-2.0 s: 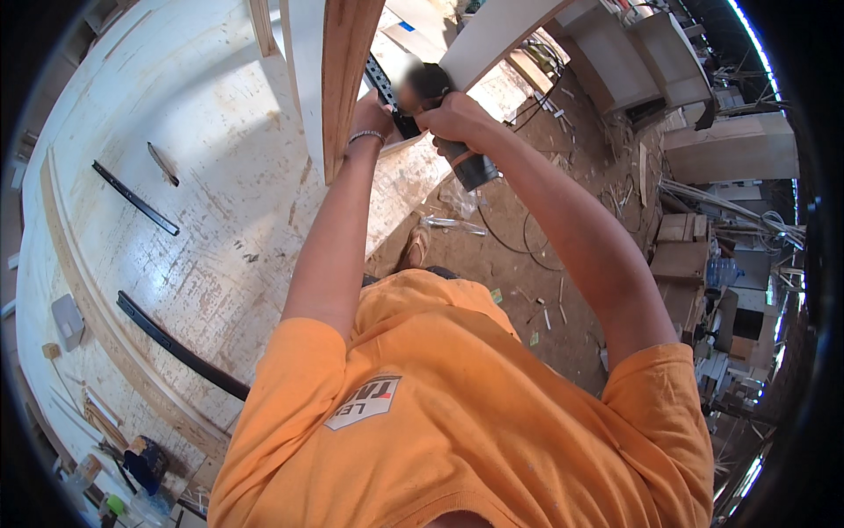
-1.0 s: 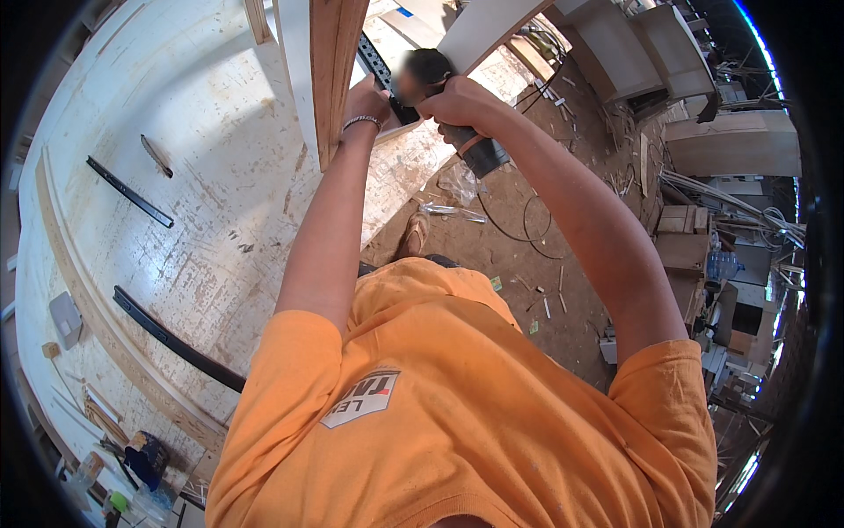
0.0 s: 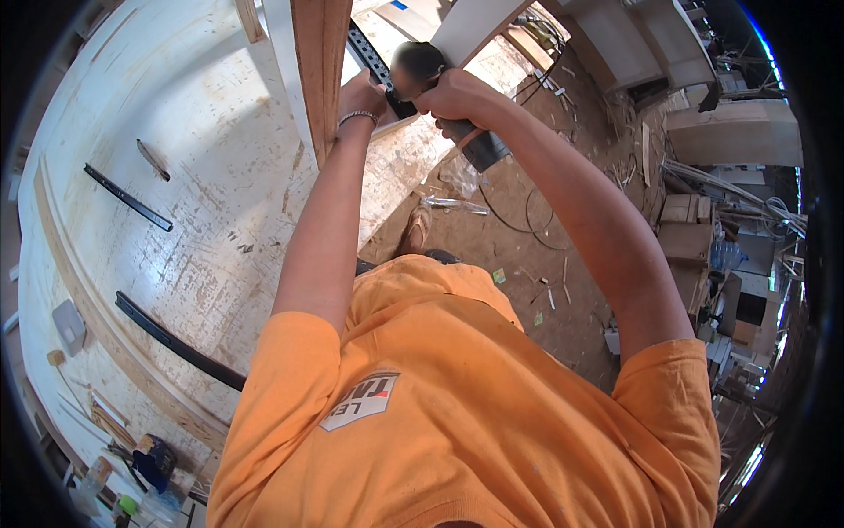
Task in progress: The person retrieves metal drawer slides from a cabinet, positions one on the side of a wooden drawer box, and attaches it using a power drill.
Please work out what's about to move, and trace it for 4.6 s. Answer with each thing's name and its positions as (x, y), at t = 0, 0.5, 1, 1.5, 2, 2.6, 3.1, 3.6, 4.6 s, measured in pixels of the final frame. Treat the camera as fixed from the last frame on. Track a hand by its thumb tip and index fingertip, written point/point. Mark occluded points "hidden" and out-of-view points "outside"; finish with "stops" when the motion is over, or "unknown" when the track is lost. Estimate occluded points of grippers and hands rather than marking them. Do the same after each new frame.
orange and black cordless drill: (446, 102) (447, 104) (446, 105) (447, 109) (492, 172) (499, 150) (525, 151) (511, 221) (505, 219)
black metal drawer slide: (371, 58) (371, 61) (381, 68) (378, 65) (363, 48) (366, 64) (376, 77) (388, 79) (388, 79)
left hand: (383, 85)/(368, 74) (386, 86)/(367, 72) (386, 84)/(367, 68) (391, 85)/(374, 71) (386, 92)/(364, 75) (392, 130)/(361, 111) (437, 183)/(400, 163) (229, 243)/(222, 234) (408, 207)/(408, 196)
right hand: (420, 105)/(432, 107) (419, 110)/(430, 113) (420, 110)/(430, 113) (425, 116)/(433, 117) (481, 184)/(479, 176) (499, 168)/(485, 155) (521, 168)/(514, 156) (503, 245)/(496, 224) (498, 256)/(488, 217)

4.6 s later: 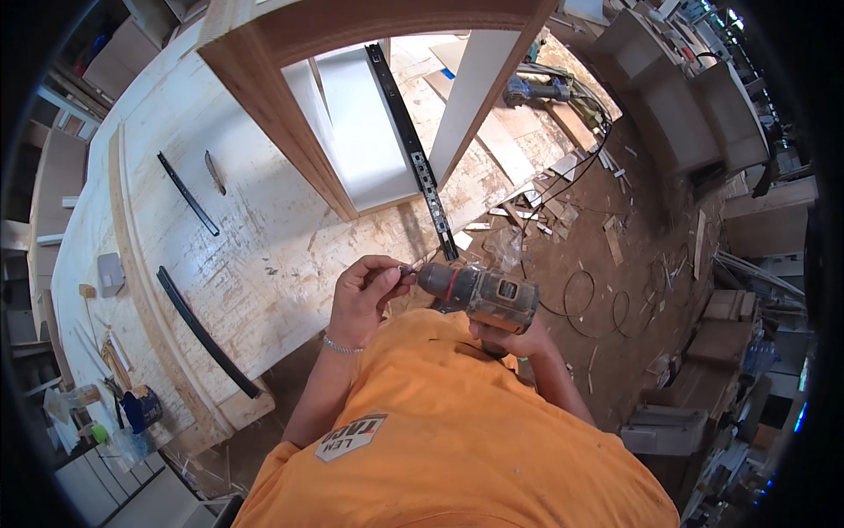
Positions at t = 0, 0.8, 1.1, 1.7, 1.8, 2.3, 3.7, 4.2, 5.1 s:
orange and black cordless drill: (488, 301) (575, 266) (606, 196) (596, 148) (598, 146) (592, 134) (435, 49) (423, 51) (419, 51)
black metal drawer slide: (414, 149) (414, 149) (417, 155) (420, 177) (419, 178) (408, 130) (413, 177) (402, 144) (398, 112)
left hand: (394, 274)/(397, 264) (460, 228)/(454, 213) (418, 190)/(434, 205) (427, 209)/(430, 202) (427, 211)/(431, 205) (423, 245)/(425, 239) (405, 218)/(383, 206) (420, 202)/(401, 175) (407, 126)/(379, 110)
right hand: (471, 334)/(473, 296) (563, 295)/(539, 262) (601, 219)/(574, 197) (596, 164)/(569, 152) (596, 161)/(570, 149) (590, 146)/(565, 137) (435, 64)/(436, 66) (422, 66)/(423, 66) (418, 64)/(422, 64)

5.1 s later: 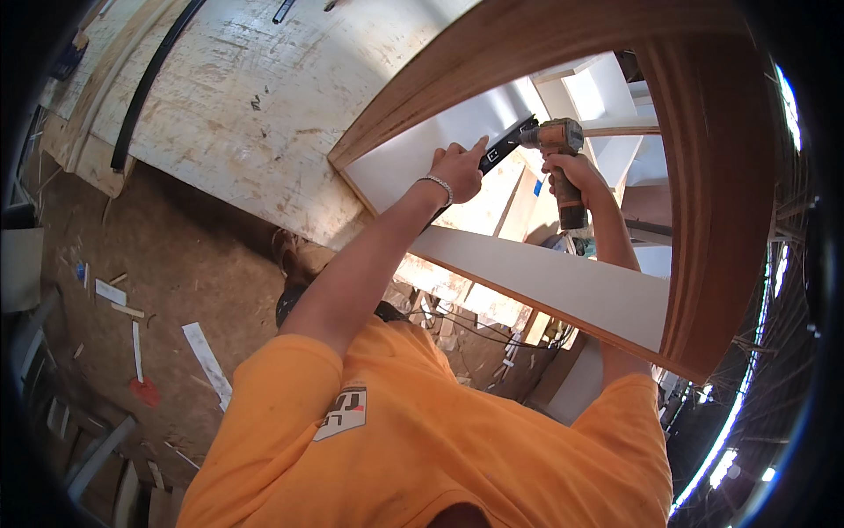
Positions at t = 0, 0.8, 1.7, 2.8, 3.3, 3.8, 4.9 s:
orange and black cordless drill: (561, 158) (561, 156) (558, 154) (558, 154) (533, 207) (509, 252) (490, 253)
black metal drawer slide: (488, 160) (487, 159) (488, 159) (491, 156) (472, 154) (397, 228) (475, 160)
left hand: (476, 174)/(481, 139) (477, 176)/(482, 140) (478, 177)/(483, 141) (480, 187)/(485, 142) (467, 183)/(476, 142) (388, 219)/(387, 192) (372, 227)/(383, 195)
right hand: (547, 162)/(546, 165) (548, 160)/(545, 158) (544, 165)/(544, 163) (544, 169)/(544, 166) (543, 165)/(542, 166) (503, 275)/(520, 258) (482, 281)/(504, 258)

